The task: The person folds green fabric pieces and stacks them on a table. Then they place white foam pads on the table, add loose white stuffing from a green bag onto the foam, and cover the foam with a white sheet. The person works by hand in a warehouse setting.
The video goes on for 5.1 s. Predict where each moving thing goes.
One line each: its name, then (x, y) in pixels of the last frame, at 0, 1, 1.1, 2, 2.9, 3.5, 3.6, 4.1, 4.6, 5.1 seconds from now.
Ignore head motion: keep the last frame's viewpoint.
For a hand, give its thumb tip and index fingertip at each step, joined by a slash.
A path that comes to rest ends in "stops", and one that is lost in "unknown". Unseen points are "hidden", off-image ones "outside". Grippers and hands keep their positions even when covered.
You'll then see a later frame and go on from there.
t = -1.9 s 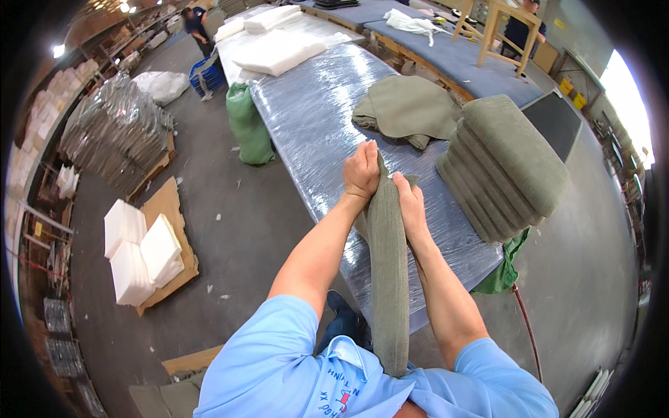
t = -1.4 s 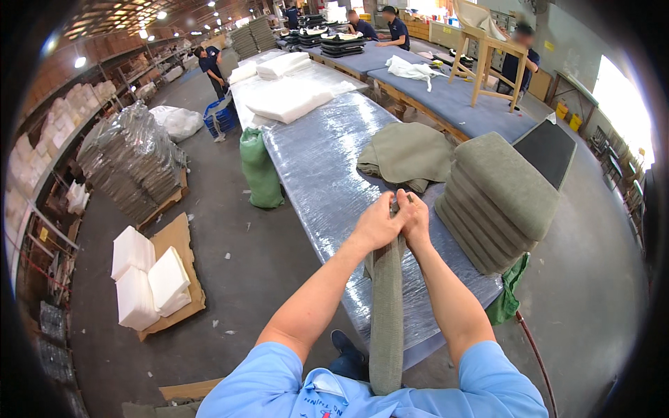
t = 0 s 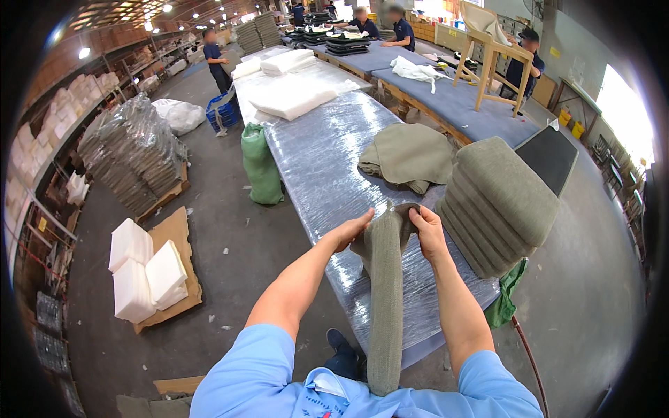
green fabric-covered cushion: (386, 295) (389, 281) (391, 285) (403, 292) (348, 303) (366, 316) (379, 303) (425, 277) (426, 271) (441, 268)
left hand: (372, 208)/(377, 226) (369, 179)/(371, 192) (371, 178)/(371, 192) (445, 229)/(416, 195) (306, 234)/(309, 228) (304, 320)/(315, 321) (320, 320)/(334, 322) (367, 319)/(374, 305) (398, 314)/(383, 281) (428, 323)/(418, 271)
right hand: (410, 210)/(403, 209) (396, 205)/(386, 216) (396, 206)/(387, 219) (431, 189)/(430, 209) (424, 328)/(414, 334) (462, 257)/(443, 260) (470, 232)/(449, 235) (484, 201)/(479, 194) (476, 219)/(485, 218) (461, 255)/(453, 250)

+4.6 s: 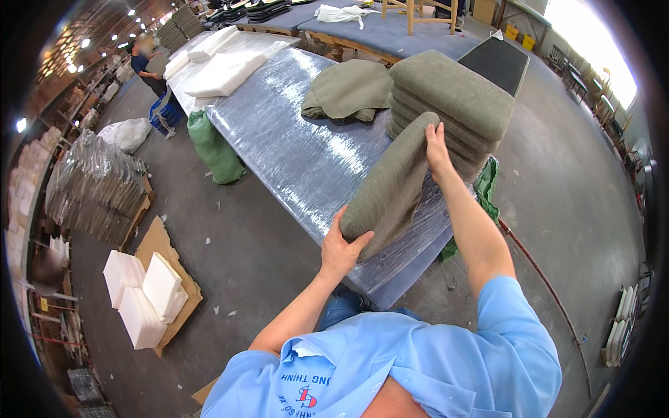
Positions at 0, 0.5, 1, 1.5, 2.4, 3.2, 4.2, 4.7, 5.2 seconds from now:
green fabric-covered cushion: (390, 186) (402, 178) (412, 196) (421, 200) (421, 194) (411, 195) (384, 231) (372, 292) (391, 291)
left hand: (371, 235)/(347, 206) (403, 235)/(375, 185) (392, 215)/(397, 195) (413, 206)/(410, 187) (406, 198)/(405, 180) (407, 128)/(408, 122) (374, 232)/(387, 232) (358, 300)/(359, 292) (344, 253)/(330, 240)
right hand: (427, 124)/(439, 123) (422, 162)/(415, 161) (437, 181)/(425, 172) (443, 192)/(442, 180) (447, 204)/(434, 191) (437, 134)/(432, 132) (406, 205)/(389, 204) (376, 262)/(377, 257) (370, 241)/(373, 235)

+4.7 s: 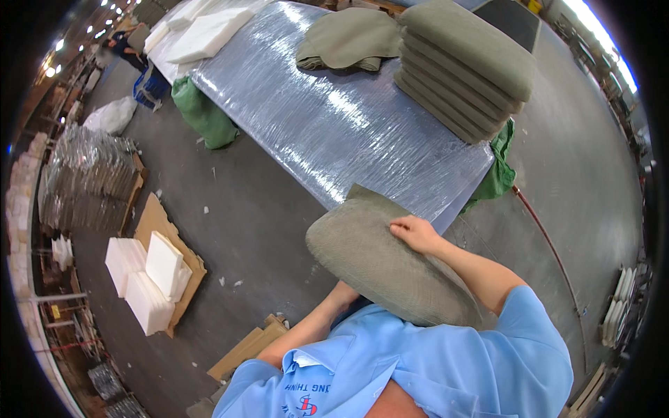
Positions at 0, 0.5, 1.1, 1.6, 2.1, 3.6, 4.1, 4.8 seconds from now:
green fabric-covered cushion: (389, 261) (407, 258) (423, 248) (426, 252) (417, 263) (206, 344) (203, 342) (155, 353)
left hand: (375, 272)/(374, 261) (355, 216)/(339, 202) (359, 246)/(360, 242) (358, 247)/(364, 248) (343, 240)/(352, 242) outside/(228, 416) (237, 403)/(224, 394) (208, 383)/(205, 371)
right hand: (394, 228)/(393, 222) (383, 202)/(386, 196) (379, 217)/(386, 211) (377, 213)/(381, 211) (375, 214)/(376, 203) (239, 282)/(241, 291) (224, 279)/(231, 272) (83, 293)/(82, 307)

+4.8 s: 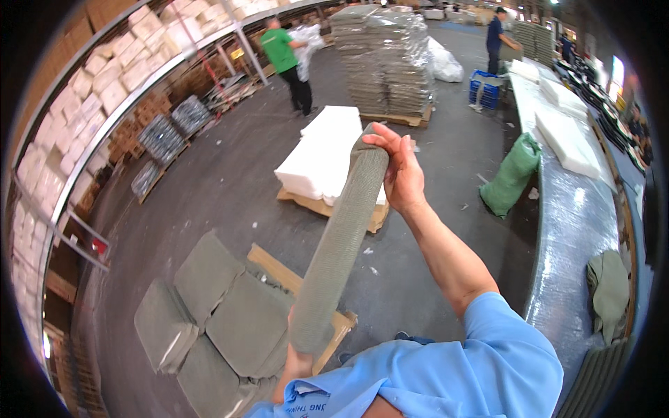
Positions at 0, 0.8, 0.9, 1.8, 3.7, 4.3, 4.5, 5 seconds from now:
green fabric-covered cushion: (338, 246) (322, 297) (316, 307) (206, 267) hidden hidden hidden hidden
left hand: (296, 300)/(310, 292) (246, 283)/(256, 279) (241, 285)/(250, 282) (144, 274)/(161, 261) (324, 272)/(323, 269) (335, 266)/(334, 271) (323, 236)/(323, 239) (344, 82)/(340, 67)
right hand: (411, 133)/(376, 124) (347, 206)/(339, 215) (338, 224)/(330, 236) (246, 243)/(248, 247) (417, 329)/(418, 334) (427, 252)/(436, 254) (416, 239)/(425, 247) (389, 201)/(395, 205)

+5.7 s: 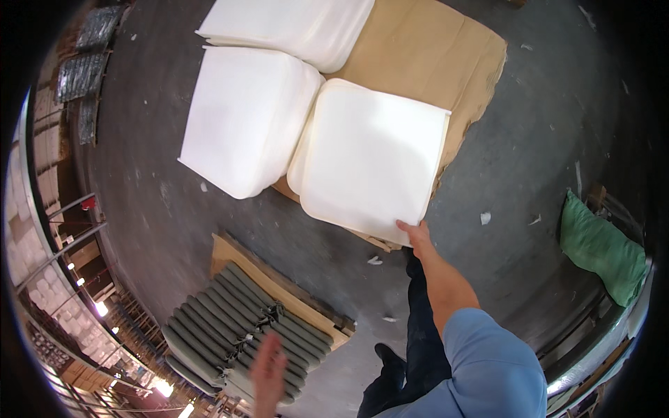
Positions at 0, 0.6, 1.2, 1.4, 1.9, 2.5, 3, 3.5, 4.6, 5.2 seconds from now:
white foam pad: (374, 161) (405, 174) (463, 415) outside outside (555, 411) (560, 401) (569, 388) (582, 375) (582, 375)
left hand: (280, 355)/(269, 335) (302, 366)/(301, 360) (295, 364)/(298, 364) (332, 371)/(330, 373) (507, 375)/(510, 359) (552, 333)/(548, 324) (592, 341)/(590, 331) (583, 364)/(588, 350) (629, 271)/(628, 263) unknown
right hand: (396, 221)/(412, 215) (417, 243)/(431, 218) outside/(453, 417) outside outside (570, 392)/(569, 384) (547, 409)/(546, 406) (531, 399)/(525, 399) (586, 358)/(586, 363) (585, 358)/(586, 362)

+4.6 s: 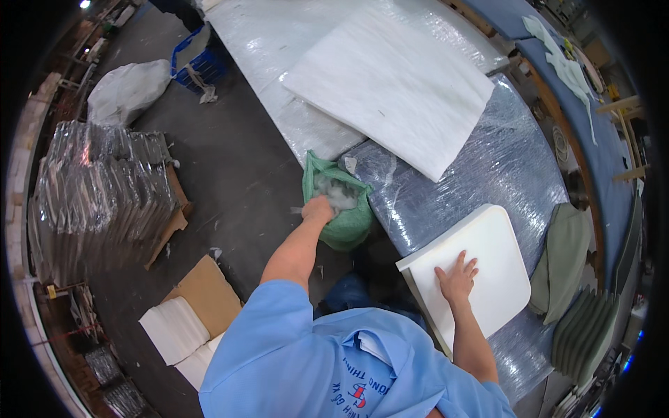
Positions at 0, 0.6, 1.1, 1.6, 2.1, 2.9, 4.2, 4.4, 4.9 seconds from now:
wad of white stuffing: (334, 196) (329, 188) (329, 205) (310, 223) (335, 212) (323, 196) (297, 192) (292, 197) (295, 191)
left hand: (327, 207)/(325, 201) (315, 176)/(311, 183) (314, 180)/(324, 188) (298, 216)/(302, 199) (311, 221)/(316, 218) (309, 207)/(316, 214) (295, 191)/(299, 185) (289, 192)/(293, 185) (289, 187)/(293, 183)
right hand: (437, 269)/(467, 250) (436, 270)/(465, 251) (350, 212)/(346, 190) (342, 204)/(334, 176) (348, 202)/(338, 186) (327, 201)/(333, 187) (316, 201)/(315, 178) (309, 213)/(314, 201) (309, 203)/(309, 193)

